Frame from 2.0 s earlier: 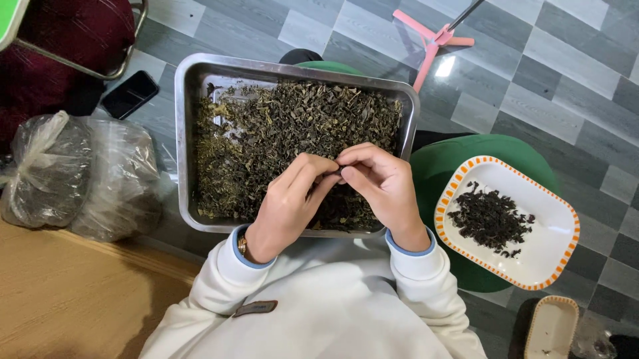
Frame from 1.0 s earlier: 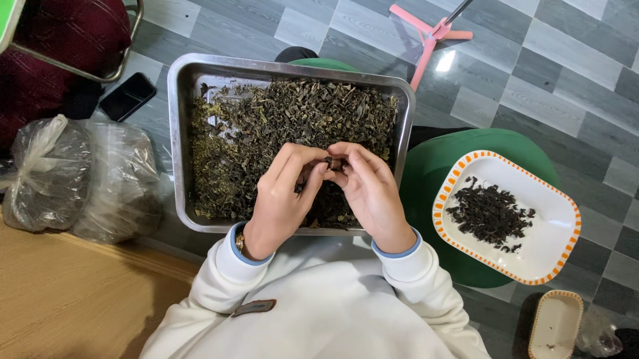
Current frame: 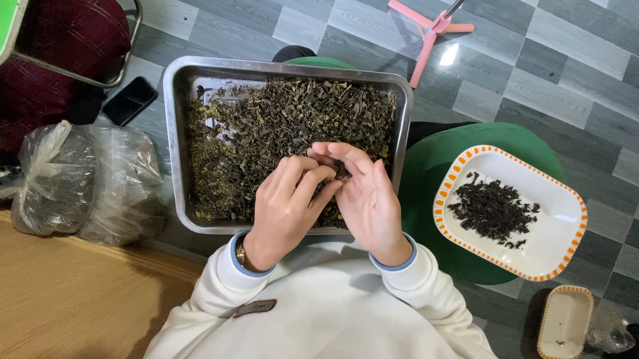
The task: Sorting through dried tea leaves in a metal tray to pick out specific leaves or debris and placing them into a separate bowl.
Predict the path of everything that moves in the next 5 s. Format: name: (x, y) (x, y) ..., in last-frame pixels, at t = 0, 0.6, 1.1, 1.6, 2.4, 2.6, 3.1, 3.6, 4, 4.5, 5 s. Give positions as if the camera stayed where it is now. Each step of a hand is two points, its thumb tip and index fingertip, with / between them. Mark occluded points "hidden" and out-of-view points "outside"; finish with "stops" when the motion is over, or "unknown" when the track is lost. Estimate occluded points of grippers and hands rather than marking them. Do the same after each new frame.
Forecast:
pinch of dark tea leaves: (340, 171) (339, 172) (339, 174) (341, 180) (538, 228) hidden hidden hidden hidden hidden hidden
left hand: (339, 175)/(333, 171) (331, 173)/(332, 169) (344, 184)/(331, 167) (342, 183)/(339, 170) (306, 180)/(299, 173) (304, 179)/(297, 173) (321, 185)/(323, 163) (313, 178)/(308, 162) (312, 179)/(307, 165) (301, 164)/(288, 127) (308, 172)/(299, 125)
right hand: (383, 160)/(331, 143) (395, 166)/(329, 146) (399, 169)/(332, 145) (398, 168)/(333, 149) (559, 214)/(539, 218) (517, 209)/(504, 202) (385, 171)/(389, 154) (355, 134)/(354, 129) (356, 133)/(358, 133) (318, 151)/(322, 125) (315, 155)/(316, 127)

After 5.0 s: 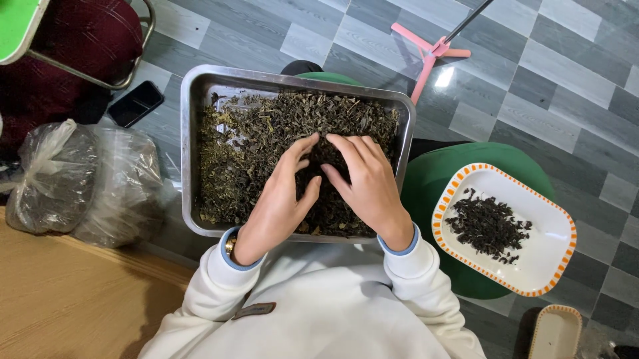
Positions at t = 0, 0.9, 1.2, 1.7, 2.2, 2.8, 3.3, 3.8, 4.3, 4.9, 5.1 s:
left hand: (317, 179)/(311, 134) (299, 170)/(285, 129) (302, 174)/(292, 123) (306, 173)/(308, 131) (314, 174)/(321, 141) (308, 164)/(314, 158) (310, 168)/(316, 160) (331, 172)/(322, 164) (325, 164)/(321, 164) (331, 187)/(330, 183) (327, 188)/(330, 180)
right hand: (324, 163)/(326, 137) (317, 150)/(314, 118) (325, 155)/(319, 122) (330, 165)/(322, 131) (335, 165)/(328, 144) (336, 175)/(339, 169) (327, 175)/(328, 175) (349, 187)/(352, 188) (363, 184)/(366, 187) (343, 191)/(346, 192) (348, 194)/(351, 194)

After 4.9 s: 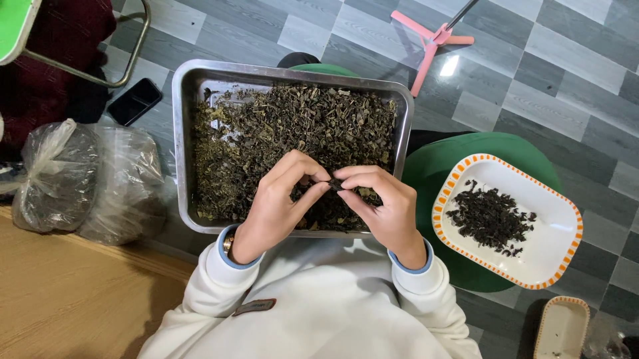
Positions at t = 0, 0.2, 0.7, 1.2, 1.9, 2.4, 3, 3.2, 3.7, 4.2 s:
dark dried tea leaf: (335, 184) (336, 186) (522, 232) hidden hidden hidden hidden hidden hidden hidden
left hand: (328, 182)/(327, 178) (324, 183)/(326, 175) (311, 171)/(305, 158) (315, 168)/(314, 155) (316, 158)/(315, 159) (310, 164)/(311, 167) (338, 185)/(341, 184) (346, 191)/(348, 190) (356, 213)/(351, 204) (312, 161)/(315, 135)
right hand: (340, 186)/(343, 187) (345, 189)/(348, 189) (526, 238)/(535, 235) (439, 213)/(448, 203) (335, 173)/(334, 174) (335, 174)/(335, 179) (346, 186)/(343, 181) (356, 185)/(349, 183) (456, 213)/(461, 210) (467, 211)/(475, 197)

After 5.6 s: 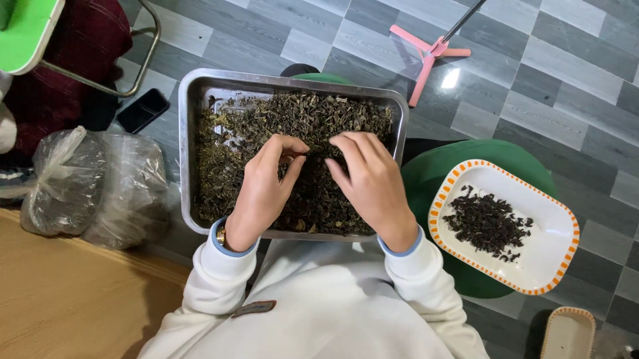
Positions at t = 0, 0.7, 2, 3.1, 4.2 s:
small dark tea leaf piece: hidden (314, 159) (329, 177) hidden hidden
left hand: (299, 156)/(301, 148) (301, 161)/(299, 154) (325, 173)/(327, 176) (259, 183)/(251, 173) (264, 179)/(261, 170)
right hand: (328, 155)/(329, 139) (321, 163)/(324, 153) (333, 176)/(325, 162) (530, 229)/(520, 233) (478, 234)/(478, 230)

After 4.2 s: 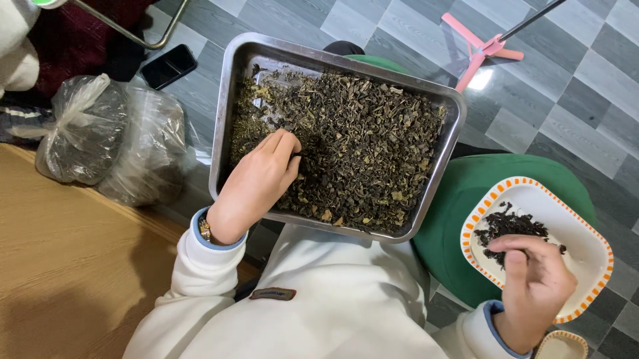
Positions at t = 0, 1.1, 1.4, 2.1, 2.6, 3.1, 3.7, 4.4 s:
left hand: (295, 160)/(294, 150) (311, 162)/(319, 152) (310, 157)/(310, 151) (310, 159)/(313, 155) (316, 159)/(312, 152) (390, 208)/(391, 207) (358, 206)/(365, 179) (355, 180)/(353, 148)
right hand: (512, 248)/(510, 243) (469, 247)/(469, 243) (461, 243)/(461, 241) (458, 244)/(459, 241) (429, 245)/(417, 238) (400, 190)/(367, 176) (527, 226)/(501, 240) (401, 215)/(416, 194)

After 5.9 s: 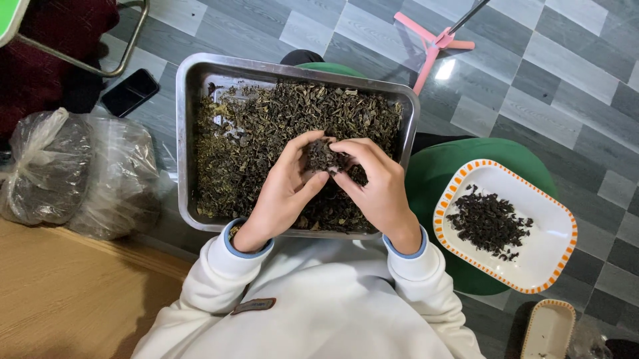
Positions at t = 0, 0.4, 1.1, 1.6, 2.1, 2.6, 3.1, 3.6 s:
left hand: (327, 175)/(324, 133) (327, 174)/(326, 137) (303, 157)/(325, 131) (310, 160)/(325, 131) (326, 171)/(329, 132) (322, 173)/(324, 131) (313, 169)/(322, 130) (304, 162)/(324, 132)
right hand: (333, 166)/(331, 144) (334, 164)/(333, 144) (331, 165)/(336, 144) (333, 171)/(340, 159) (326, 167)/(330, 158) (340, 166)/(339, 163) (351, 172)/(355, 165) (406, 194)/(411, 193)

